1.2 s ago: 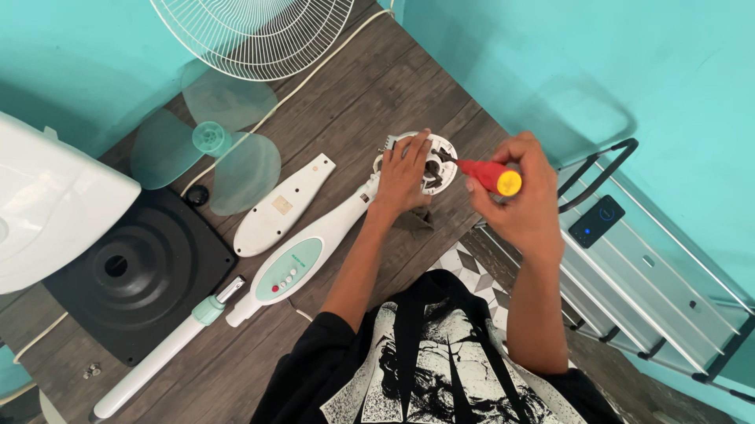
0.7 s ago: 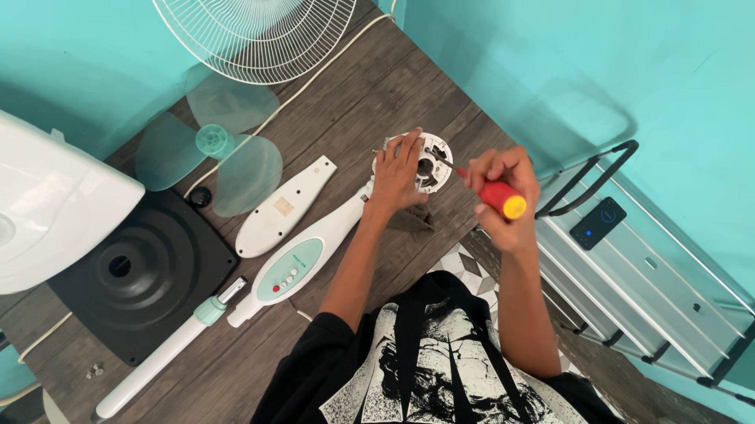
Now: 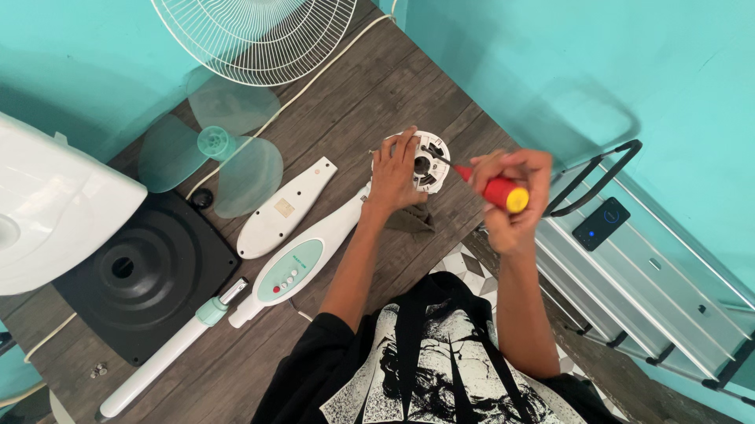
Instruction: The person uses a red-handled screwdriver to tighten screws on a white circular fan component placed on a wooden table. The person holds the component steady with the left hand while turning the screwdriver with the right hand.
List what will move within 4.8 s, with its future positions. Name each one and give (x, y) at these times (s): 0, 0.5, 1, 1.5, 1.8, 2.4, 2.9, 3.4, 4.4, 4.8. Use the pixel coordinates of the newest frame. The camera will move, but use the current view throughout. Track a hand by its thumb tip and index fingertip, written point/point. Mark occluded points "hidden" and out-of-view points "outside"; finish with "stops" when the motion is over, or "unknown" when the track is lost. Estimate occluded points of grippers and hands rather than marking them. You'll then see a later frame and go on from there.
red screwdriver with yellow cap: (488, 186) (480, 170) (486, 182) (477, 185) (474, 168) (489, 171) (490, 175) (495, 180) (485, 162) (488, 172)
right hand: (481, 189)/(504, 161) (469, 178)/(507, 155) (483, 168)/(504, 162) (463, 184)/(491, 160) (462, 178)/(508, 155) (479, 166)/(521, 148) (467, 158)/(509, 145) (491, 169)/(506, 151) (473, 160)/(508, 143) (484, 160)/(497, 147)

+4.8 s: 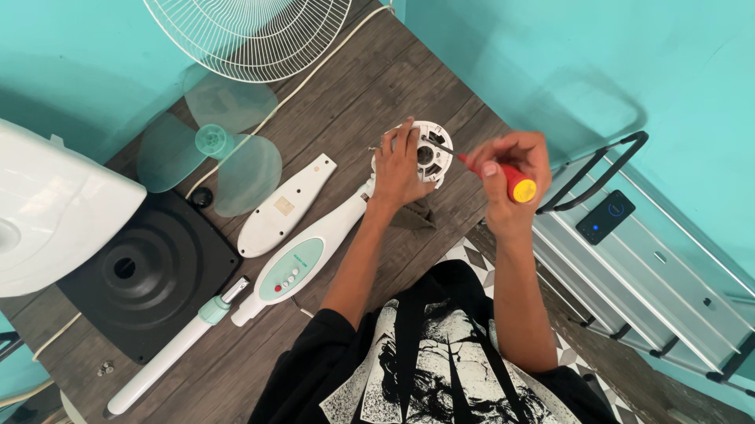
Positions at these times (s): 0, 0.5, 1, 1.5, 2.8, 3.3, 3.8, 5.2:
red screwdriver with yellow cap: (491, 172) (497, 157) (478, 154) (480, 157) (501, 154) (509, 153) (497, 143) (500, 138)
left hand: (429, 184)/(416, 131) (430, 183)/(415, 130) (430, 184)/(416, 129) (433, 182)/(417, 127) (435, 191)/(427, 129) (436, 194)/(416, 123) (433, 187)/(406, 114) (434, 183)/(404, 113)
right hand: (486, 160)/(500, 146) (486, 151)/(516, 125) (452, 154)/(501, 130) (468, 139)/(493, 122) (492, 138)/(507, 126) (496, 138)/(517, 123) (484, 138)/(525, 125) (485, 134)/(520, 117)

